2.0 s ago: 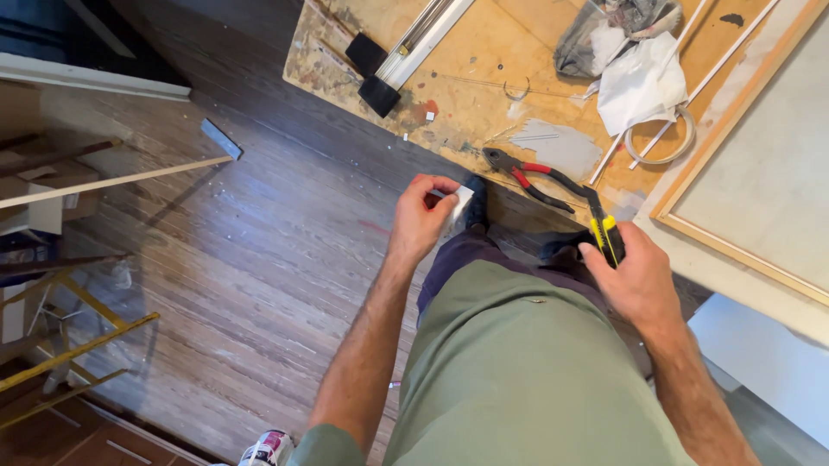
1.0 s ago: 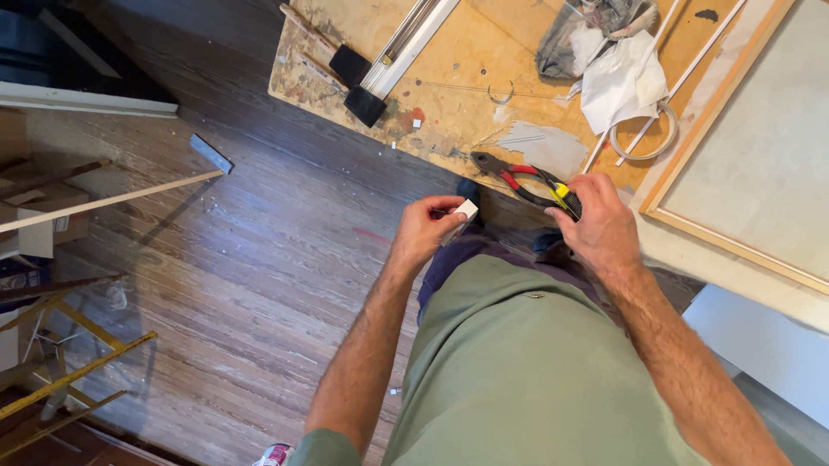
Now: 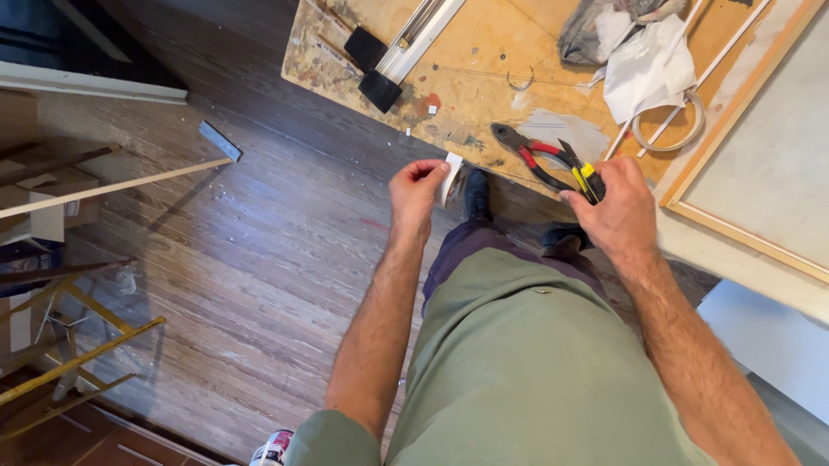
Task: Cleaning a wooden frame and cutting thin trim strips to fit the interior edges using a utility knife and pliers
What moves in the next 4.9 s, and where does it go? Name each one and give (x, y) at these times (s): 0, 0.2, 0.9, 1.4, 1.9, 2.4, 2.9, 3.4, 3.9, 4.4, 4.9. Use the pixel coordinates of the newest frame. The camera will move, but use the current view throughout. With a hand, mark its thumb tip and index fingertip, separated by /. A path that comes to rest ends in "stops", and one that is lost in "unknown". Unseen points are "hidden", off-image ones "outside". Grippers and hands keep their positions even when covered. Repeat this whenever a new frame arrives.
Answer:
yellow and black utility knife: (589, 181) (589, 181) (586, 179) (587, 179) (586, 179) (587, 178) (585, 169) (537, 169) (492, 171) (466, 163) (506, 184)
roll of thin white tape: (451, 180) (453, 177) (459, 178) (460, 178) (461, 179) (461, 179) (455, 177) (457, 179) (453, 182) (456, 182) (436, 187)
left hand: (453, 168)/(447, 165) (449, 164)/(445, 163) (458, 155)/(450, 161) (458, 157)/(450, 162) (458, 158)/(452, 162) (460, 158)/(453, 162) (456, 159)/(449, 162) (451, 154)/(450, 164) (454, 165)/(451, 167) (457, 166)/(453, 166) (435, 177)/(435, 179)
right hand: (568, 194)/(591, 172) (568, 194)/(592, 172) (569, 194)/(590, 173) (569, 194)/(590, 174) (569, 193)/(591, 173) (568, 193)/(591, 173) (570, 186)/(588, 162) (533, 187)/(536, 159) (502, 190)/(488, 158) (489, 180)/(473, 156) (528, 200)/(522, 178)

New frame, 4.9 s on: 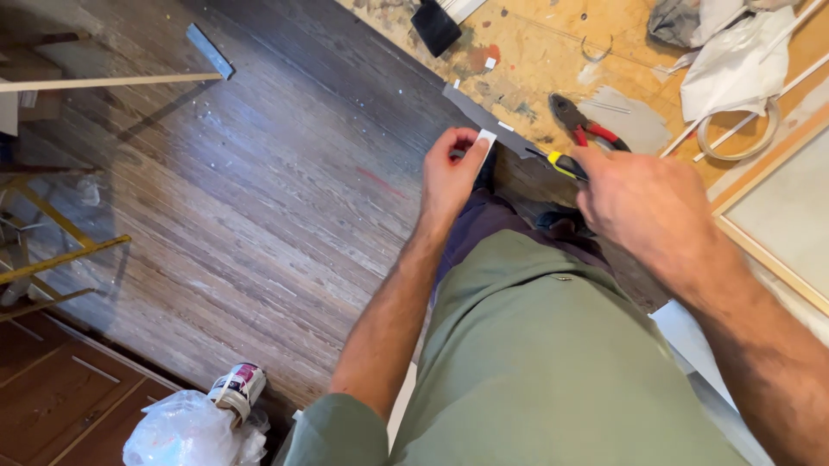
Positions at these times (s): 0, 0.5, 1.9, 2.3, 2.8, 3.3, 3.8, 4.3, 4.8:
yellow and black utility knife: (569, 166) (608, 195) (567, 164) (562, 161) (571, 168) (568, 164) (573, 169) (566, 163) (566, 161)
roll of thin white tape: (482, 153) (550, 46) stops
left hand: (483, 142)/(482, 143) (543, 92)/(568, 54) (506, 143)/(525, 125) (503, 140)/(519, 119) (496, 131)/(504, 109) (507, 135)/(517, 121) (496, 122)/(503, 112) (510, 135)/(508, 123) (514, 135)/(521, 121)
right hand: (592, 188)/(587, 162) (610, 207)/(614, 189) (572, 169)/(573, 150) (562, 167)/(568, 152) (574, 175)/(577, 162) (571, 171)/(574, 154) (576, 176)/(580, 160) (569, 172)/(573, 154) (569, 171)/(574, 155)

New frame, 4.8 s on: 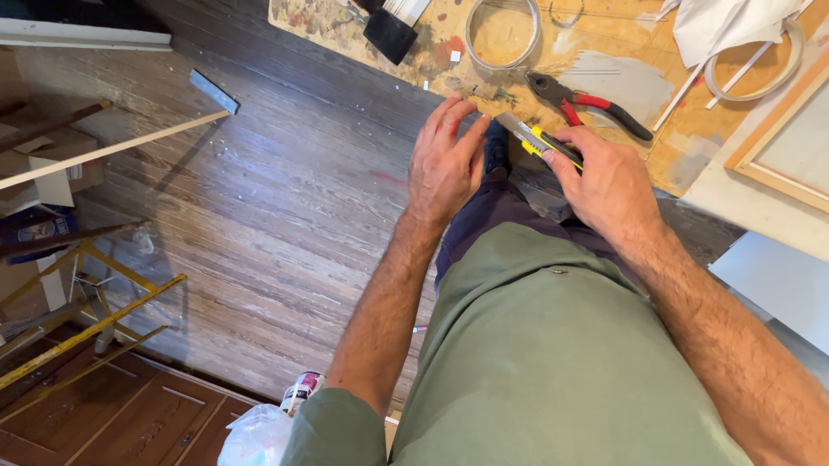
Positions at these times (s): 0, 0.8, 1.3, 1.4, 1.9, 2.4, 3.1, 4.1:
left hand: (484, 132)/(488, 117) (474, 129)/(477, 109) (471, 129)/(475, 111) stops

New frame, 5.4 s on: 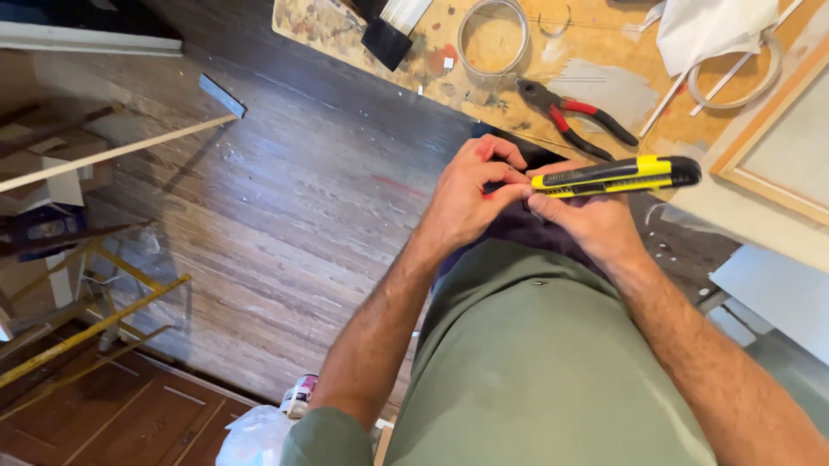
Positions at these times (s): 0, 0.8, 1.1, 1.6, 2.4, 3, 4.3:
yellow and black utility knife: (606, 177) (585, 136) (577, 127) (573, 124) (578, 112) (575, 111) (576, 106)
left hand: (531, 188)/(526, 183) (447, 98)/(454, 93) (449, 87)/(455, 87) (449, 95)/(456, 92) (451, 96)/(456, 93) (450, 98)/(459, 96) (438, 112)/(468, 103)
right hand: (527, 199)/(535, 170) (514, 116)/(535, 110) (511, 109)/(526, 106) (509, 111)/(525, 105) (504, 112)/(520, 114) (507, 104)/(519, 110) (508, 99)/(511, 110)

